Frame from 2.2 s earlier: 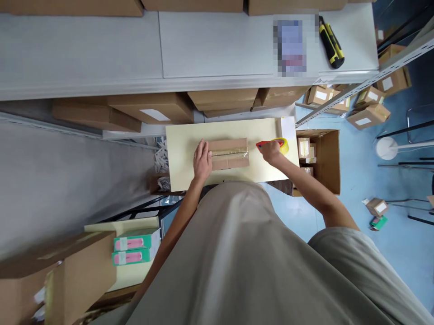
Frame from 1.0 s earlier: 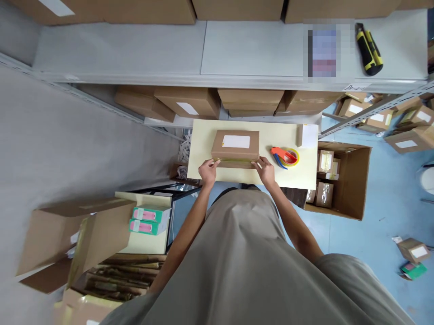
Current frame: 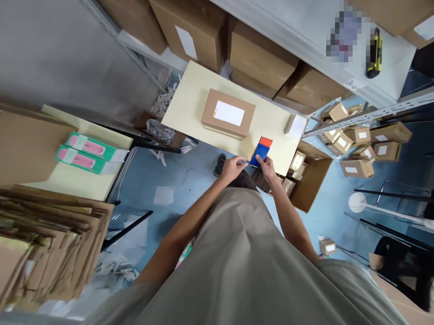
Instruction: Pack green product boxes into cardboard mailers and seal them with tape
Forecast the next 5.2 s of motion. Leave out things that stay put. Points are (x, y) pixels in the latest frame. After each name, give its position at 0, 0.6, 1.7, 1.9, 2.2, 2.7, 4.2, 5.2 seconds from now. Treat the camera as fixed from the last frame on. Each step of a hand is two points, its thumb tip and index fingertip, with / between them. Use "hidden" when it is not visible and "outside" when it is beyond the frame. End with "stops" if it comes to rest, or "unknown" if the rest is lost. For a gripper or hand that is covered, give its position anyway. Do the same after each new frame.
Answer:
brown cardboard mailer with white label: (229, 114) (229, 114) (229, 114) (229, 114) (229, 114) (229, 114) (226, 104) (219, 100)
orange and blue tape dispenser: (261, 152) (256, 167) (258, 178) (257, 178) (265, 181) (264, 150) (269, 151) (225, 128)
left hand: (245, 164)/(246, 163) (247, 179)/(246, 173) (250, 171)/(246, 172) (249, 171)/(245, 173) (240, 168)/(237, 171) (229, 142)/(228, 144) (226, 122)/(219, 123) (222, 101)/(214, 84)
right hand: (255, 152)/(256, 156) (251, 173)/(249, 173) (259, 188)/(258, 180) (257, 187)/(257, 178) (266, 188)/(266, 183) (260, 158)/(267, 152) (262, 155)/(265, 155) (225, 136)/(222, 134)

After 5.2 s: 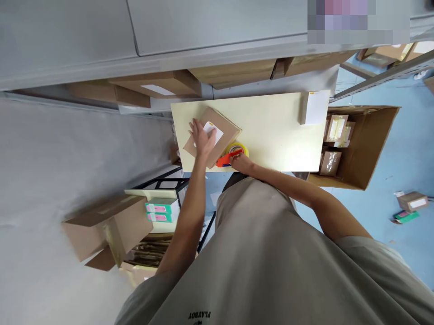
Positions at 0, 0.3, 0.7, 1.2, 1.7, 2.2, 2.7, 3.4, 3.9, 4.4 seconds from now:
brown cardboard mailer with white label: (213, 137) (205, 138) (205, 142) (204, 141) (208, 139) (205, 143) (205, 143) (209, 140) (207, 140) (211, 135)
orange and blue tape dispenser: (233, 155) (231, 159) (273, 162) (253, 142) (256, 131) (250, 115) outside outside stops
left hand: (217, 131)/(201, 117) (235, 129)/(216, 111) (234, 139)/(217, 115) (232, 141)/(221, 118) (234, 139)/(223, 117) (259, 141)/(256, 127) (240, 54)/outside (227, 154)/(222, 143) (222, 152)/(218, 142) (192, 147)/(198, 147)
right hand: (236, 163)/(232, 159) (230, 167)/(228, 165) (267, 169)/(274, 159) (249, 150)/(255, 142) (244, 141)/(248, 135) (254, 130)/(258, 123) outside (244, 164)/(243, 157) (228, 160)/(230, 145) (234, 154)/(235, 141)

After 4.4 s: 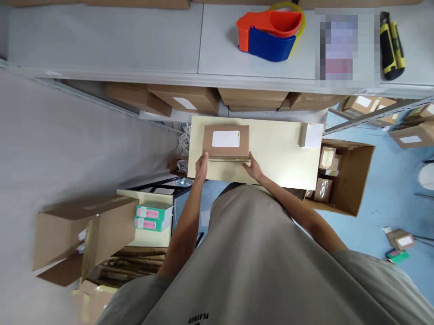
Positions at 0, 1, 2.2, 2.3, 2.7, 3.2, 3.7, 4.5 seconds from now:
brown cardboard mailer with white label: (227, 143) (257, 157) (261, 145) stops
white label sheet: (313, 135) (313, 135) (313, 135) (313, 135) (313, 134) (320, 132) (313, 153) (310, 154)
left hand: (208, 150)/(211, 153) (239, 155)/(240, 155) (289, 137)/(282, 139) (291, 139)/(284, 142) (297, 145)/(291, 145) (306, 136)/(308, 129) (298, 149)/(301, 144) unknown
right hand: (243, 162)/(245, 152) (279, 159)/(273, 166) (308, 131)/(307, 123) (308, 129)/(307, 121) (313, 125)/(308, 123) (323, 130)/(316, 124) (318, 162)/(308, 164) (312, 142)/(309, 145)

